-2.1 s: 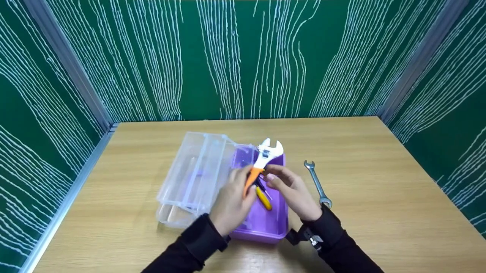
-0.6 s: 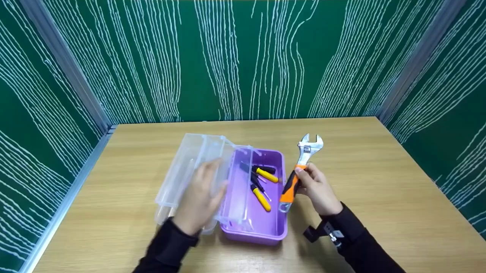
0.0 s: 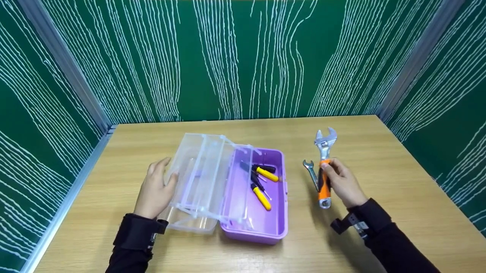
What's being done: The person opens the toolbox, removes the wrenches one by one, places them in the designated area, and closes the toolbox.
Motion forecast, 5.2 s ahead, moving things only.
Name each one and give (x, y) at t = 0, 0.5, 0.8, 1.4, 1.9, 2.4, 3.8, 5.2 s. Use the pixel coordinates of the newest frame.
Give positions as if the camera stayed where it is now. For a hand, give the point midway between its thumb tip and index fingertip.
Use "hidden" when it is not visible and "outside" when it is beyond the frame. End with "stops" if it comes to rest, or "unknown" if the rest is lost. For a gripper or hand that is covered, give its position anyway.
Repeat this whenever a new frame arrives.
orange-handled adjustable wrench: (325, 167) (343, 169) (348, 172) (349, 179) (349, 182) (348, 183) stops
left hand: (183, 163) (180, 171) stops
right hand: (330, 164) (349, 165) (353, 168) (355, 175) (358, 175) (357, 181) (357, 186) (291, 182)

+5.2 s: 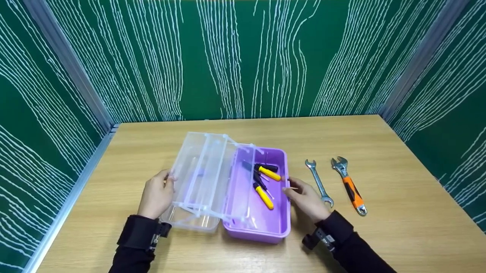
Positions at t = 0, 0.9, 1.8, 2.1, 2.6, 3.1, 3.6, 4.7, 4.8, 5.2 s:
purple toolbox with clear lid: (227, 187) (227, 187) (227, 187) (227, 188) (228, 186) (230, 184) (236, 183) (253, 182) stops
left hand: (183, 172) (170, 168) (185, 197) (186, 193) (181, 178) (183, 167) (197, 159) (260, 176) (267, 179) (290, 194)

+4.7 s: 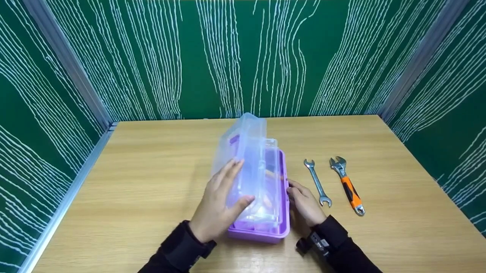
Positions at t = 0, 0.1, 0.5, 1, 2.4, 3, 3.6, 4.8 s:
left hand: (259, 176) (266, 179) (288, 194) (300, 204) (303, 209) stops
right hand: (295, 182) (296, 182) (294, 181) (294, 180) (291, 192) (303, 191) (311, 185) (302, 179)

